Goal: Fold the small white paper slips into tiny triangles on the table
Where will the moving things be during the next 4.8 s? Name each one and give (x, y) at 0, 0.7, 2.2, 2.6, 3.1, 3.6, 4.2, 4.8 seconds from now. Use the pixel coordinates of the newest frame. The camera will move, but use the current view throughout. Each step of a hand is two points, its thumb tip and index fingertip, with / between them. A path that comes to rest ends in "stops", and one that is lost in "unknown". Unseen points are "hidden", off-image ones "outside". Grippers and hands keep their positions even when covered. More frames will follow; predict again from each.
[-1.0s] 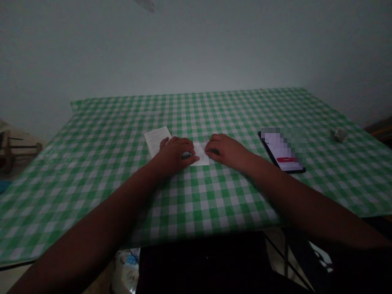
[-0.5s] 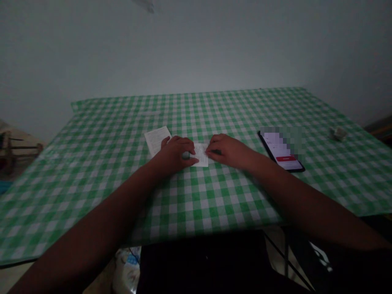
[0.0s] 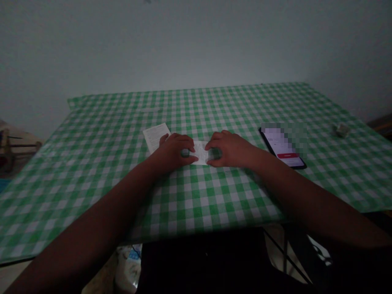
left hand: (196, 160)/(193, 154) (196, 161)/(193, 154) (205, 165)/(197, 155) (204, 165)/(197, 155) (205, 166)/(196, 155) (200, 162)/(196, 155) stops
right hand: (210, 165)/(207, 151) (209, 166)/(206, 150) (212, 146)/(211, 145) (211, 146)/(211, 148) (209, 152)/(209, 144) (210, 158)/(210, 150) (210, 157)/(211, 150) (211, 146)/(213, 143)

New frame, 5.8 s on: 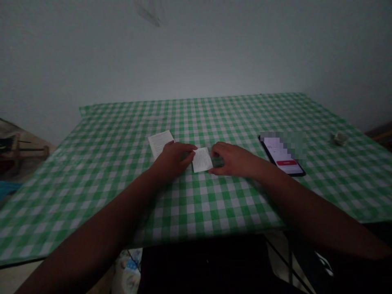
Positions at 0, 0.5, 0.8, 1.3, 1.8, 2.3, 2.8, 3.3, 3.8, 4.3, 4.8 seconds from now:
small white printed paper slip: (202, 160) (202, 162) (204, 164) (202, 164) (202, 163) (203, 164) (209, 160) (211, 163) (209, 162) (210, 168) (209, 168)
left hand: (194, 154)/(198, 152) (194, 161)/(199, 158) (199, 169)/(199, 165) (194, 163)/(199, 161) (192, 162)/(193, 162) (192, 162)/(196, 152) (193, 159)/(197, 151) (197, 167)/(203, 166) (201, 165)/(201, 164) (204, 164)/(200, 161) (204, 163)/(199, 161)
right hand: (212, 172)/(213, 159) (211, 173)/(205, 164) (211, 164)/(214, 163) (210, 167)/(208, 159) (212, 164)/(215, 159) (212, 158)/(214, 158) (216, 149)/(216, 151) (215, 147)/(214, 148) (209, 155)/(209, 158) (207, 158)/(204, 163) (205, 162)/(205, 163)

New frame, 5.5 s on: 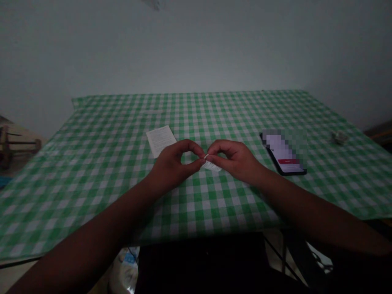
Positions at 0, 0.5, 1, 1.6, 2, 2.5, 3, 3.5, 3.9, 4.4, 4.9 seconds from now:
small white printed paper slip: (211, 165) (212, 166) (212, 168) (212, 168) (213, 168) (212, 169) (210, 165) (207, 162) (211, 153) stops
left hand: (206, 161)/(202, 156) (205, 158)/(202, 158) (206, 160)/(202, 159) (206, 160)/(203, 159) (206, 160)/(203, 160) (207, 162)/(206, 161) (202, 156)/(200, 158) (198, 156)/(198, 156) (193, 152)/(197, 144) (202, 158)/(205, 157) (198, 158)/(203, 155)
right hand: (206, 159)/(208, 160) (207, 155)/(207, 158) (206, 160)/(208, 159) (207, 158)/(207, 159) (206, 158)/(208, 160) (209, 157)/(211, 159) (210, 151)/(213, 154) (209, 153)/(212, 156) (216, 146)/(217, 150) (208, 159)/(207, 160) (213, 149)/(210, 143)

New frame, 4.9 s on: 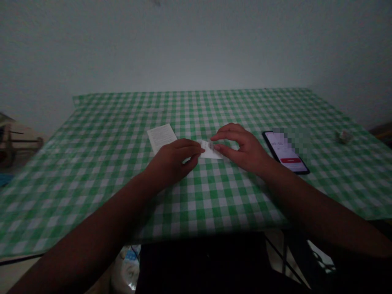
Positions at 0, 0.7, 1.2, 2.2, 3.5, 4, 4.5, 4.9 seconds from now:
small white printed paper slip: (209, 150) (213, 161) (209, 153) (210, 153) (210, 150) (215, 150) (209, 149) (212, 153)
left hand: (199, 156)/(204, 154) (206, 159)/(206, 157) (206, 158)/(205, 158) (205, 155)/(206, 157) (203, 152)/(204, 155) (208, 154)/(209, 156) (199, 150)/(200, 152) (207, 155)/(208, 157)
right hand: (215, 147)/(211, 141) (210, 156)/(210, 157) (210, 158)/(208, 159) (217, 154)/(212, 154) (218, 150)/(214, 147) (215, 152)/(215, 154) (224, 145)/(220, 141) (216, 153)/(213, 154)

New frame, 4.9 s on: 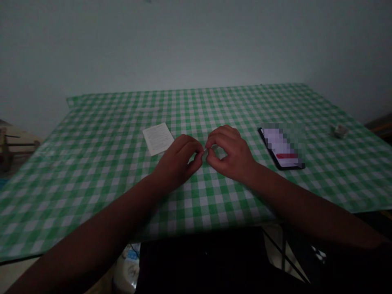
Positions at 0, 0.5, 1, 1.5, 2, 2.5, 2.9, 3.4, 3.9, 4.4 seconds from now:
small white printed paper slip: (206, 151) (198, 141) (197, 151) (198, 152) (201, 152) (202, 151) stops
left hand: (201, 153)/(203, 155) (184, 138)/(183, 140) (192, 145)/(191, 145) (192, 149)/(194, 147) (196, 156)/(198, 154) (195, 155)/(197, 153) (198, 154)/(200, 154) (194, 151)/(195, 151) (196, 152)/(197, 151) (196, 153)/(195, 154)
right hand: (211, 151)/(208, 153) (222, 137)/(219, 136) (207, 153)/(203, 150) (204, 156)/(201, 156) (204, 155)/(202, 155) (206, 152)/(203, 152) (204, 155)/(203, 155) (205, 148)/(205, 149) (202, 153)/(200, 150) (204, 150)/(207, 152)

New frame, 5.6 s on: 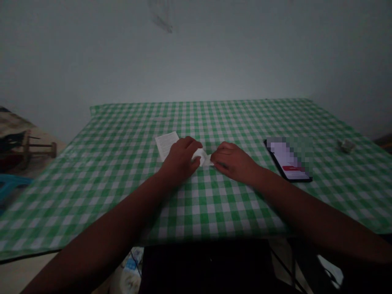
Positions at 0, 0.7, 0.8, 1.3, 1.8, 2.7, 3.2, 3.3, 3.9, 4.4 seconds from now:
small white printed paper slip: (203, 158) (209, 165) (208, 165) (206, 169) (206, 166) (201, 162) stops
left hand: (198, 157)/(202, 150) (204, 171)/(206, 171) (203, 172)/(206, 171) (205, 175)/(207, 171) (205, 174)/(204, 169) (202, 168)/(201, 162) (204, 166)/(200, 162) (204, 166)/(200, 162) stops
right hand: (214, 164)/(213, 166) (218, 174)/(213, 176) (217, 175)/(212, 177) (210, 169)/(208, 170) (210, 168)/(209, 166) (210, 173)/(203, 163) stops

